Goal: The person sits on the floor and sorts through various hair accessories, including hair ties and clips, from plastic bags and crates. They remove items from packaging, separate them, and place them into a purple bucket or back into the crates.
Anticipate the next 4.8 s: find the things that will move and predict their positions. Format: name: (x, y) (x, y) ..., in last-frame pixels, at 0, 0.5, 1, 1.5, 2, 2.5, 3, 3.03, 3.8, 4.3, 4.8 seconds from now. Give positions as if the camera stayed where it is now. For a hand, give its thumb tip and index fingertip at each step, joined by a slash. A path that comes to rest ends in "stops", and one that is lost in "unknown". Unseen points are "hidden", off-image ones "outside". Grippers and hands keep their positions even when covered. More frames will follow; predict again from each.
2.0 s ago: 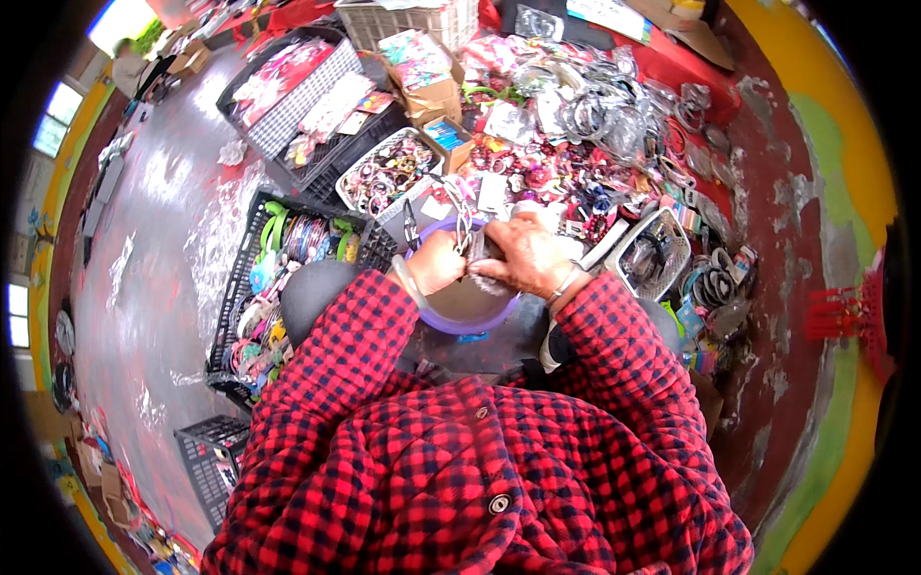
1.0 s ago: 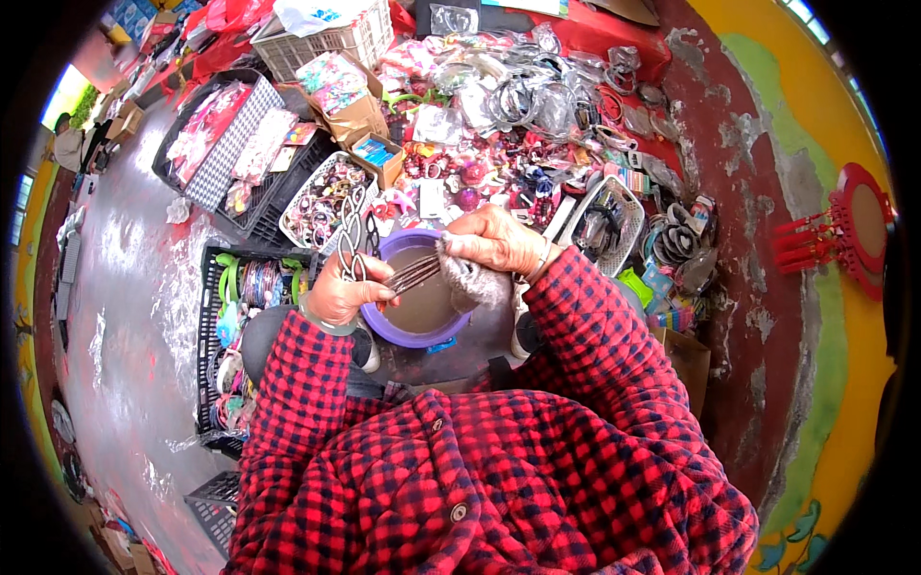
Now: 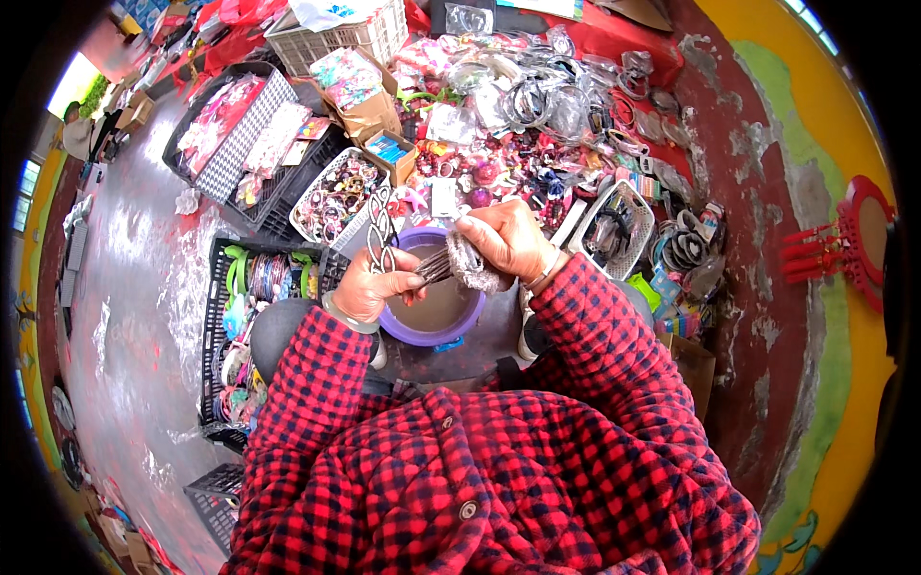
bunch of thin headbands: (391, 244) (365, 219) (358, 225) (371, 222) (375, 216) (369, 211) (390, 214) (391, 214) (393, 229) (387, 238) (374, 241)
gray-brown cleaning cloth: (473, 263) (524, 201) (443, 230) (459, 213) (453, 215) (446, 216) (419, 250) (418, 250) (427, 259) (424, 272) (441, 260)
left hand: (415, 278)/(421, 275) (332, 254)/(345, 256) (407, 235)/(413, 225) (406, 221)/(413, 217) (400, 221)/(400, 217) (377, 225)/(370, 221) (408, 221)/(411, 221) (408, 223)/(410, 223) (395, 223)/(406, 221) (369, 218)/(383, 235) (353, 215)/(365, 234)
right hand: (461, 224)/(469, 235) (552, 147)/(529, 167) (474, 177)/(437, 179) (449, 193)/(444, 192) (418, 265)/(430, 258) (428, 272)/(437, 269) (428, 261)/(436, 255) (426, 262)/(435, 256) (434, 270)/(440, 260) (436, 283)/(443, 269) (460, 261)/(458, 251)

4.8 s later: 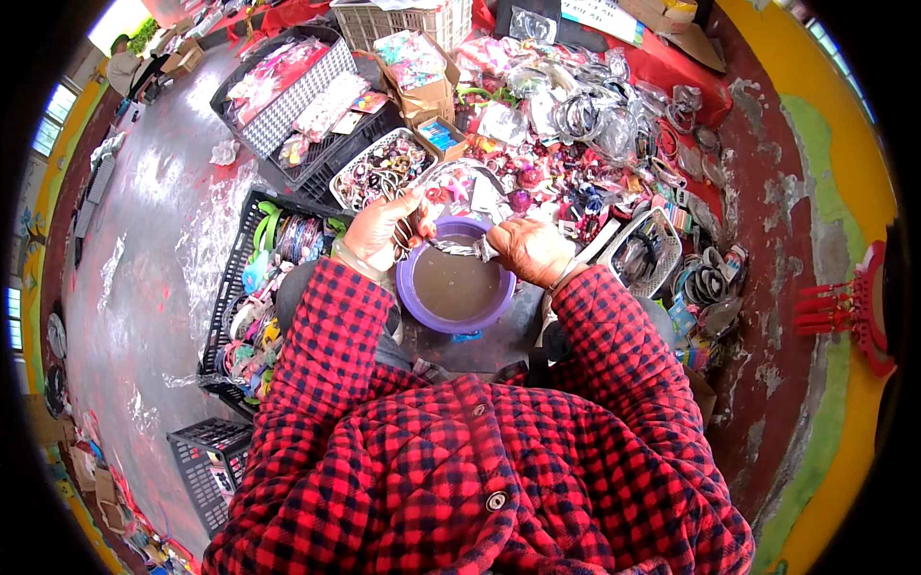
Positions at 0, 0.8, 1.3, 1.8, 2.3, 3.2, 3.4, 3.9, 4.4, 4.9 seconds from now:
bunch of thin headbands: (429, 216) (443, 217) (446, 220) (443, 221) (448, 238) (455, 227) stops
gray-brown cleaning cloth: (485, 249) (552, 259) (581, 265) (567, 248) (473, 210) (481, 266) (510, 271) (517, 274) (499, 273) (526, 265)
left hand: (413, 187)/(421, 208) (429, 198)/(437, 215) (446, 217)/(453, 223) (457, 228)/(466, 233) (472, 239)/(474, 245) (468, 256)/(473, 251) (469, 259)/(472, 255) (469, 263)/(469, 257) (471, 257)/(468, 252) (451, 249)/(448, 248)
right hand: (502, 253)/(504, 243) (552, 224)/(547, 217) (596, 224)/(598, 230) (596, 209)/(599, 208) (497, 244)/(477, 225) (466, 271)/(488, 242) (487, 262)/(499, 260) (504, 242)/(514, 257) (492, 236)/(499, 245) (532, 204)/(521, 231)

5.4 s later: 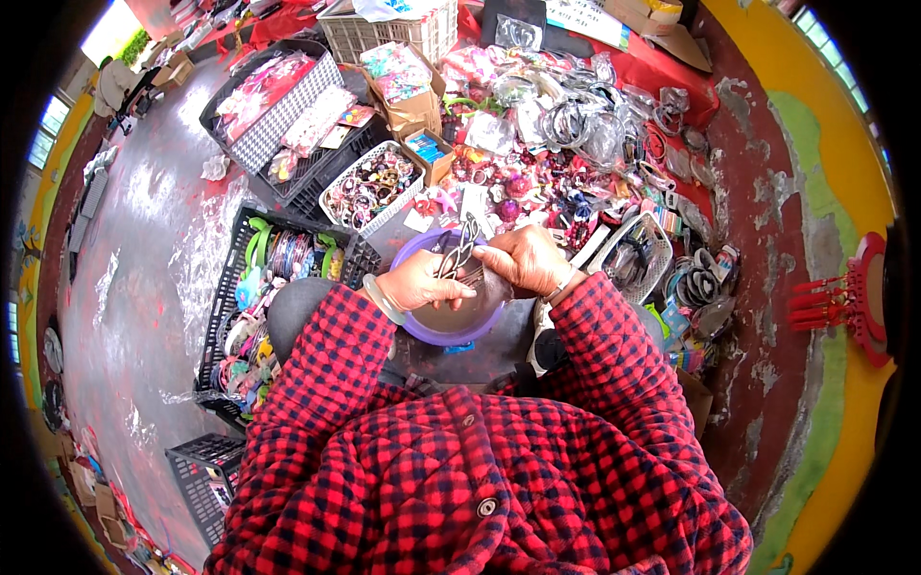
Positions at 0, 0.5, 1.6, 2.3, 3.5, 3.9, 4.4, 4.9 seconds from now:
bunch of thin headbands: (460, 250) (415, 212) (445, 218) (436, 220) (444, 210) (416, 213) (433, 222) (422, 232)
gray-brown cleaning cloth: (494, 285) (561, 227) (478, 233) (449, 259) (449, 259) (452, 254) (452, 264) (459, 274)
left hand: (467, 288)/(464, 288) (401, 212)/(418, 212) (444, 233)/(448, 223) (440, 229)/(447, 232) (442, 230)/(445, 238) (422, 224)/(419, 234) (424, 213)/(438, 232) (403, 209)/(414, 225)
right hand: (481, 254)/(496, 259) (589, 169)/(572, 192) (471, 229)/(469, 228) (447, 264)/(462, 257) (454, 264)/(468, 263) (466, 269)/(467, 260) (456, 271)/(469, 262) (473, 282)/(477, 273)

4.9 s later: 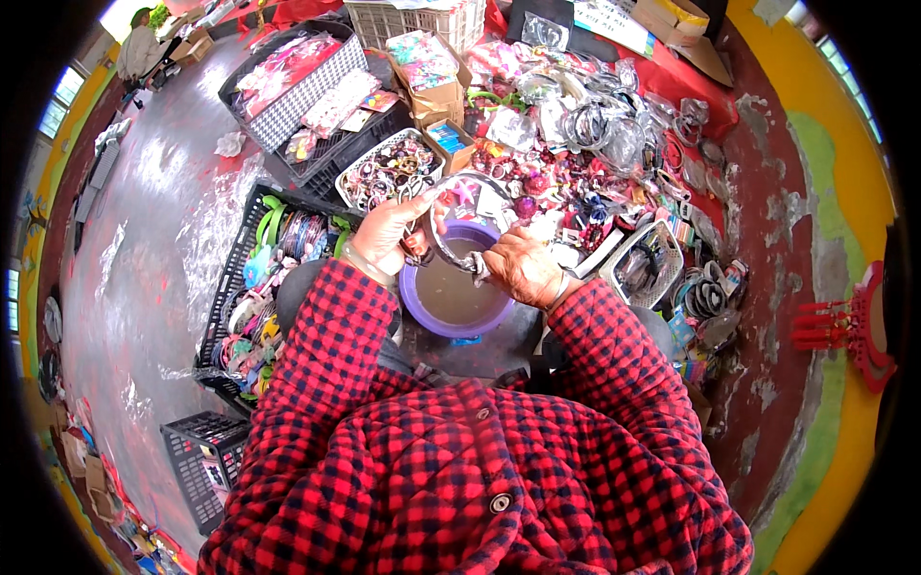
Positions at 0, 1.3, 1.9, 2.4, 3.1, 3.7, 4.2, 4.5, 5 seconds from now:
bunch of thin headbands: (446, 220) (424, 183) (435, 184) (469, 215) (419, 202) (445, 199) (449, 201) (445, 204) (457, 206)
gray-brown cleaning cloth: (478, 266) (525, 222) (486, 249) (513, 249) (547, 233) (495, 241) (522, 220) (488, 251) (513, 250)
left hand: (428, 195)/(438, 213) (384, 174)/(401, 184) (438, 186)/(463, 182) (456, 196)/(492, 205) (427, 195)/(432, 190) (467, 214)/(474, 206) (473, 219)/(475, 214) (486, 236)/(494, 225) (485, 265)/(488, 262)
right hand: (492, 275)/(496, 266) (524, 232)/(534, 229) (504, 210)/(478, 212) (504, 225)/(491, 223) (553, 198)/(546, 197) (494, 239)/(487, 239) (550, 184)/(522, 180) (502, 220)/(490, 205) (535, 200)/(515, 202)

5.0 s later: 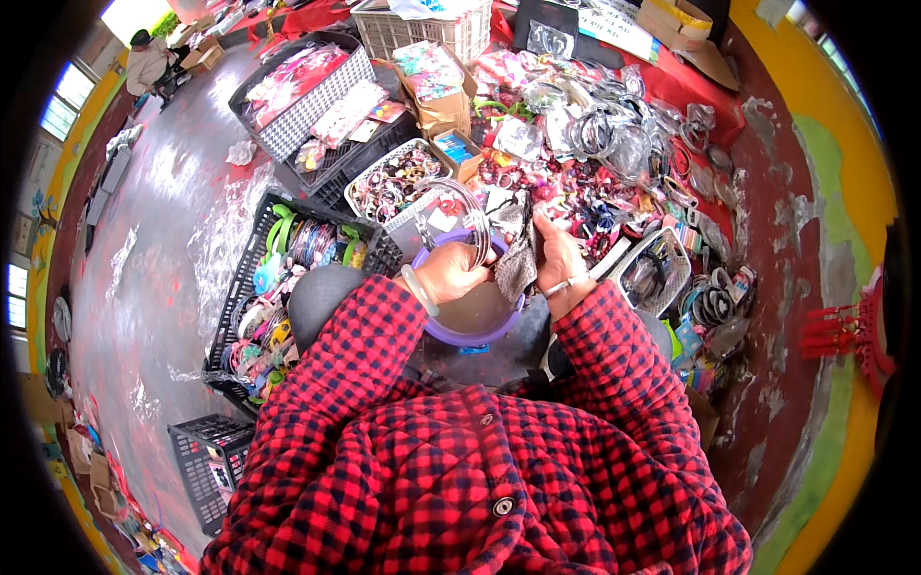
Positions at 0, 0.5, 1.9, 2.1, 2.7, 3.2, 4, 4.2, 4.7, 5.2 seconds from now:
bunch of thin headbands: (460, 216) (455, 219) (445, 216) (446, 226) (449, 222) (454, 242) (442, 225) (438, 222) (440, 218) (452, 232)
gray-brown cleaning cloth: (517, 259) (496, 245) (556, 212) (550, 229) (492, 237) (487, 252) (500, 239) (524, 234) (543, 225) (499, 254)
left hand: (488, 274)/(492, 271) (486, 255)/(503, 243) (463, 220)/(469, 218) (457, 217)/(464, 214) (463, 222)/(471, 221) (441, 208)/(450, 211) (440, 204)/(451, 203) (427, 198)/(437, 197) (427, 195)/(442, 196) (428, 197)/(445, 201)
right hand: (538, 210)/(519, 211) (517, 222)/(501, 205) (589, 182)/(569, 178) (574, 187)/(555, 186) (484, 253)/(486, 247) (479, 270)/(474, 256) (512, 223)/(501, 215) (544, 202)/(531, 195) (560, 195)/(539, 188) (495, 258)/(487, 257)

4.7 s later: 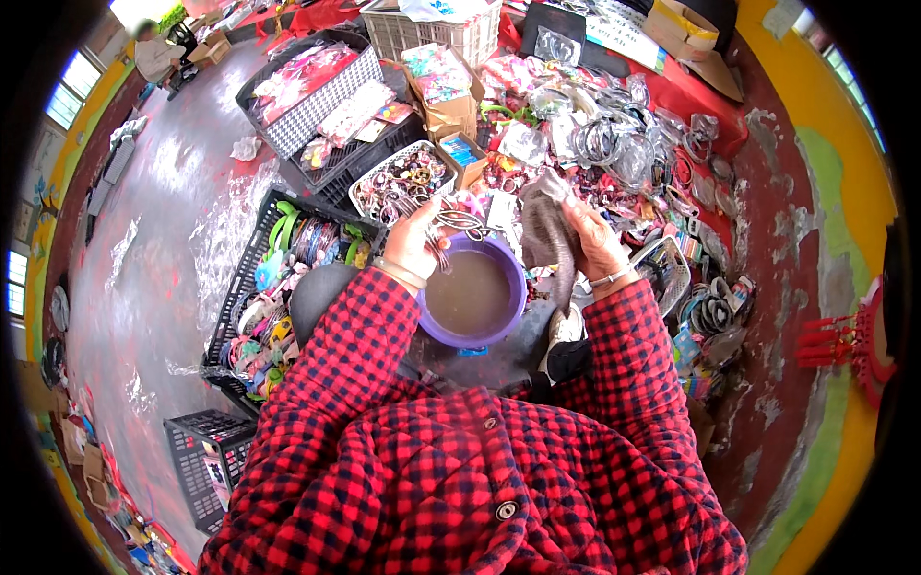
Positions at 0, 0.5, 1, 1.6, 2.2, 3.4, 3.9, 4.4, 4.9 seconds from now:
bunch of thin headbands: (446, 220) (458, 234) (457, 235) (451, 228) (454, 234) (466, 217) (471, 238) (477, 247) (462, 223)
gray-brown cleaning cloth: (548, 230) (504, 258) (502, 273) (526, 240) (500, 259) (558, 193) (500, 257) (536, 255) (565, 266)
left hand: (434, 197)/(448, 199) (436, 199)/(452, 203) (465, 217)/(480, 226) (431, 196)/(445, 201) (437, 197)/(454, 204) (477, 236)/(478, 237) (499, 278)/(499, 277) (488, 285)/(490, 285) (480, 261)/(483, 248)
right hand: (565, 201)/(544, 193) (500, 261)/(491, 260) (488, 259)/(485, 269) (530, 222)/(518, 222) (493, 260)/(487, 259) (551, 215)/(557, 201) (505, 237)/(503, 223) (536, 212)/(527, 214) (559, 221)/(558, 226)

